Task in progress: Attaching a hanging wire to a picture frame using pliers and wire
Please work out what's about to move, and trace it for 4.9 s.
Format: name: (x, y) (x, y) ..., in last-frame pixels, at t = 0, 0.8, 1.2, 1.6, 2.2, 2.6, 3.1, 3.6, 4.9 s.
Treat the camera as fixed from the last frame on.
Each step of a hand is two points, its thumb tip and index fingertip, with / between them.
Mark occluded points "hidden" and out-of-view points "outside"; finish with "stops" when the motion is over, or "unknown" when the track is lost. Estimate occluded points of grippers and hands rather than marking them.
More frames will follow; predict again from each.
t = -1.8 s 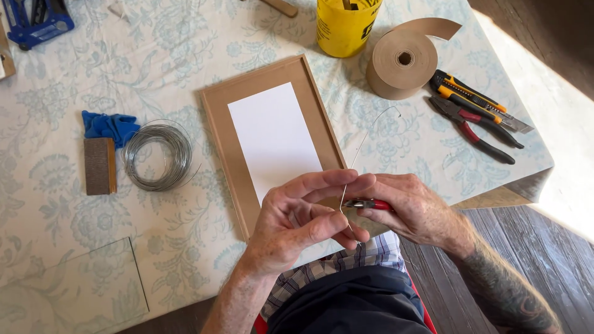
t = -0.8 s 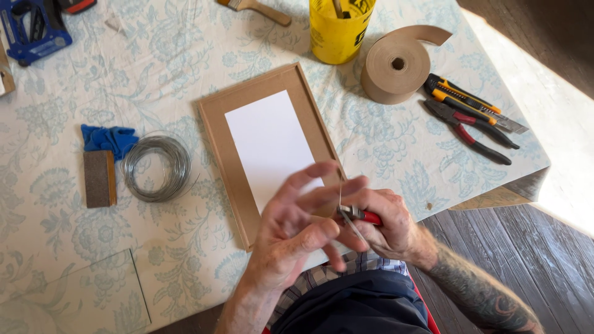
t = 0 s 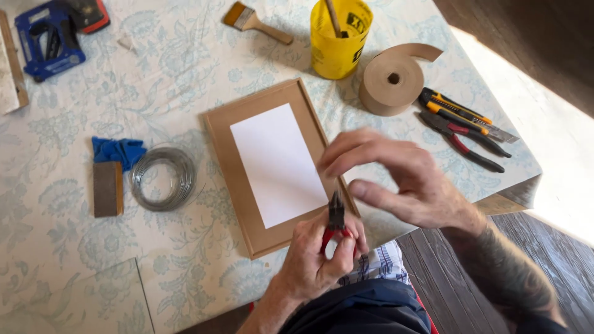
small red-handled round-nose pliers: (336, 225) (318, 230) (318, 233) (318, 241) (319, 241) (319, 235) (301, 211) (273, 199) (284, 221)
cut length of thin silver wire: hidden (330, 232) (331, 235) (336, 250) (337, 249) (384, 189) (354, 186) (342, 151) (361, 153)
left hand: (352, 235)/(356, 239) (338, 243)/(343, 238) (340, 246)/(338, 238) (343, 253)/(340, 234) (344, 254)/(338, 237) (334, 253)/(317, 211) (319, 216)/(308, 219) (288, 200)/(292, 205) (298, 217)/(300, 220)
right hand: (349, 191)/(330, 178) (338, 216)/(323, 206) (340, 228)/(325, 217) (345, 244)/(331, 230) (347, 238)/(335, 227) (343, 226)/(329, 218) (322, 196)/(320, 192) (394, 146)/(391, 140) (423, 126)/(417, 120)

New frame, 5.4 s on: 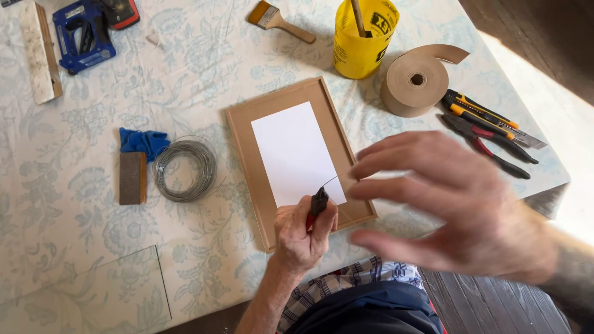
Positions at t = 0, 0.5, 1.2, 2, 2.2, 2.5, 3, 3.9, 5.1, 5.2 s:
small red-handled round-nose pliers: (316, 207) (326, 225) (341, 244) (337, 223) (335, 222) (336, 222) (338, 224) (335, 218) stops
cut length of thin silver wire: (334, 178) (349, 203) (395, 214) (409, 213) (359, 203) (357, 206) (365, 211) (360, 211) (359, 201) (359, 200)
left hand: (332, 212)/(334, 215) (343, 227)/(328, 236) (361, 249)/(355, 248) (357, 226)/(344, 226) (353, 223)/(332, 231) (354, 226)/(335, 233) (354, 228)/(349, 225) (352, 221)/(346, 219) (352, 221)/(336, 226) (352, 222)/(335, 227)
right hand: (351, 248)/(354, 198) (362, 214)/(347, 199) (373, 200)/(362, 177) (360, 212)/(358, 203) (355, 214)/(358, 190) (363, 217)/(357, 194) (370, 215)/(361, 211) (365, 224)/(359, 192) (376, 210)/(366, 185) (368, 210)/(364, 188)

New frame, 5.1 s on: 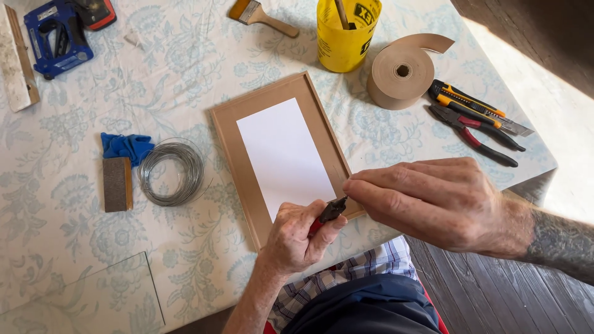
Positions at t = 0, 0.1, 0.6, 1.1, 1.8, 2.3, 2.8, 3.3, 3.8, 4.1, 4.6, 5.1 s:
small red-handled round-nose pliers: (327, 214) (329, 215) (329, 217) (329, 217) (332, 220) (333, 222) (331, 219) (334, 219) (334, 217) (336, 221) (336, 216) (339, 221)
cut length of thin silver wire: (349, 200) (349, 199) (392, 182) (376, 190) (352, 201) (356, 207) (356, 204) (361, 205) (376, 202) (385, 201) (376, 204) (368, 207)
left hand: (343, 220)/(327, 226) (343, 221)/(327, 227) (344, 223)/(335, 224) (345, 225)/(335, 225) (349, 227)/(329, 233) (349, 228)/(334, 230) (346, 227)/(333, 229) (349, 227)/(336, 230) (348, 225)/(335, 228) (350, 229)/(337, 230) (349, 225)/(339, 227) (354, 228)/(336, 231)
right hand: (364, 211)/(353, 186) (357, 210)/(352, 188) (364, 216)/(349, 204) (365, 207)/(354, 191) (378, 217)/(360, 190) (362, 216)/(358, 196) (364, 224)/(356, 195) (364, 198)/(372, 218) (377, 217)/(360, 185) (367, 217)/(355, 208) (371, 208)/(363, 186) (374, 200)/(376, 219)

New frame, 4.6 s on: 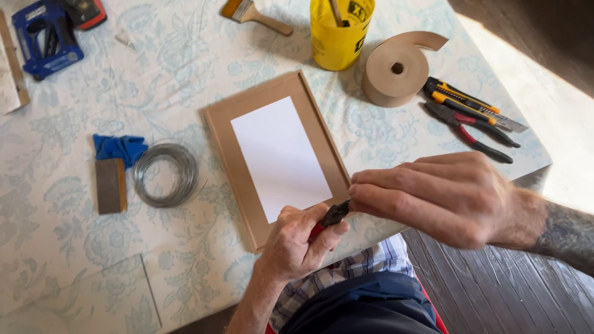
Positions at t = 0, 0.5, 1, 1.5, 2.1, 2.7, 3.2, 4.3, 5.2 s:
small red-handled round-nose pliers: (330, 217) (334, 222) (329, 221) (331, 223) (329, 227) (337, 225) (332, 224) (337, 205) (349, 168)
cut length of thin silver wire: (370, 204) (362, 207) hidden hidden hidden (378, 207) (355, 206) (411, 162) (303, 131)
left hand: (344, 226)/(334, 228) (349, 228)/(331, 232) (343, 227)/(328, 232) (345, 230)/(329, 234) (346, 235)/(334, 241) (353, 234)/(341, 239) (348, 231)/(331, 237) (283, 189)/(294, 162) (320, 172)/(319, 165)
right hand: (364, 209)/(355, 188) (367, 201)/(369, 220) (374, 216)/(352, 186) (371, 218)/(357, 196) (361, 227)/(357, 206) (361, 198)/(374, 228) (365, 223)/(357, 191) (323, 214)/(329, 228) (345, 182)/(327, 169)

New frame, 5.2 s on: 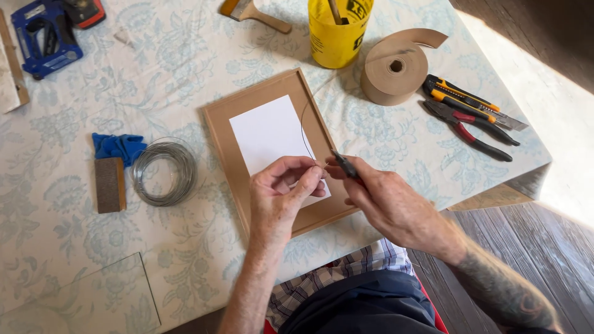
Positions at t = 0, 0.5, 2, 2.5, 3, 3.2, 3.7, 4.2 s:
small red-handled round-nose pliers: (349, 170) (342, 169) (332, 171) (358, 152) (357, 166) (355, 167) (360, 169) (362, 179)
cut length of thin silver wire: (303, 133) (305, 138) hidden (259, 124) (321, 178) (283, 171) (291, 147) (264, 161)
left hand: (320, 173)/(318, 166) (331, 171)/(327, 167) (322, 165)/(324, 148) (278, 127)/(286, 111) (320, 168)/(317, 153) (327, 175)/(323, 165) (330, 178)/(328, 172) (330, 177)/(322, 172)
right hand: (345, 184)/(327, 171) (343, 181)/(331, 162) (333, 185)/(327, 170) (330, 174)/(337, 159) (328, 173)/(329, 173) (336, 168)/(333, 172) (344, 168)/(335, 164) (351, 189)/(332, 194)

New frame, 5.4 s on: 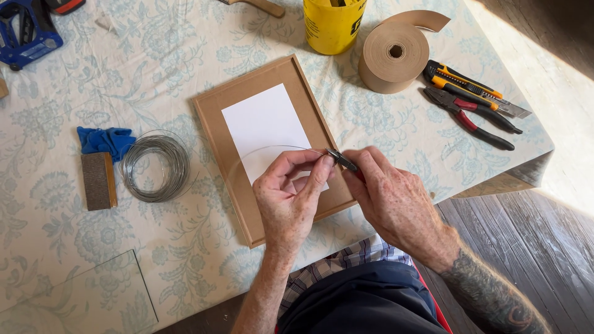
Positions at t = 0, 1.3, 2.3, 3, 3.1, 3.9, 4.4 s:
small red-handled round-nose pliers: (347, 163) (351, 190) (387, 175) (408, 179) (411, 173) (420, 141) (432, 147)
cut length of thin silver wire: (263, 148) (320, 187) (316, 125) (353, 146) (351, 145) (331, 135) (315, 183)
left hand: (332, 161)/(327, 158) (342, 192)/(326, 174) (345, 180)/(347, 167) (365, 193)/(365, 186) (367, 191)/(367, 183) (370, 179)/(367, 176) (372, 183)/(369, 178)
right hand: (343, 174)/(344, 162) (337, 199)/(349, 196) (349, 184)/(352, 177) (383, 191)/(382, 187) (384, 187)/(388, 186) (413, 153)/(415, 150) (452, 131)/(461, 105)

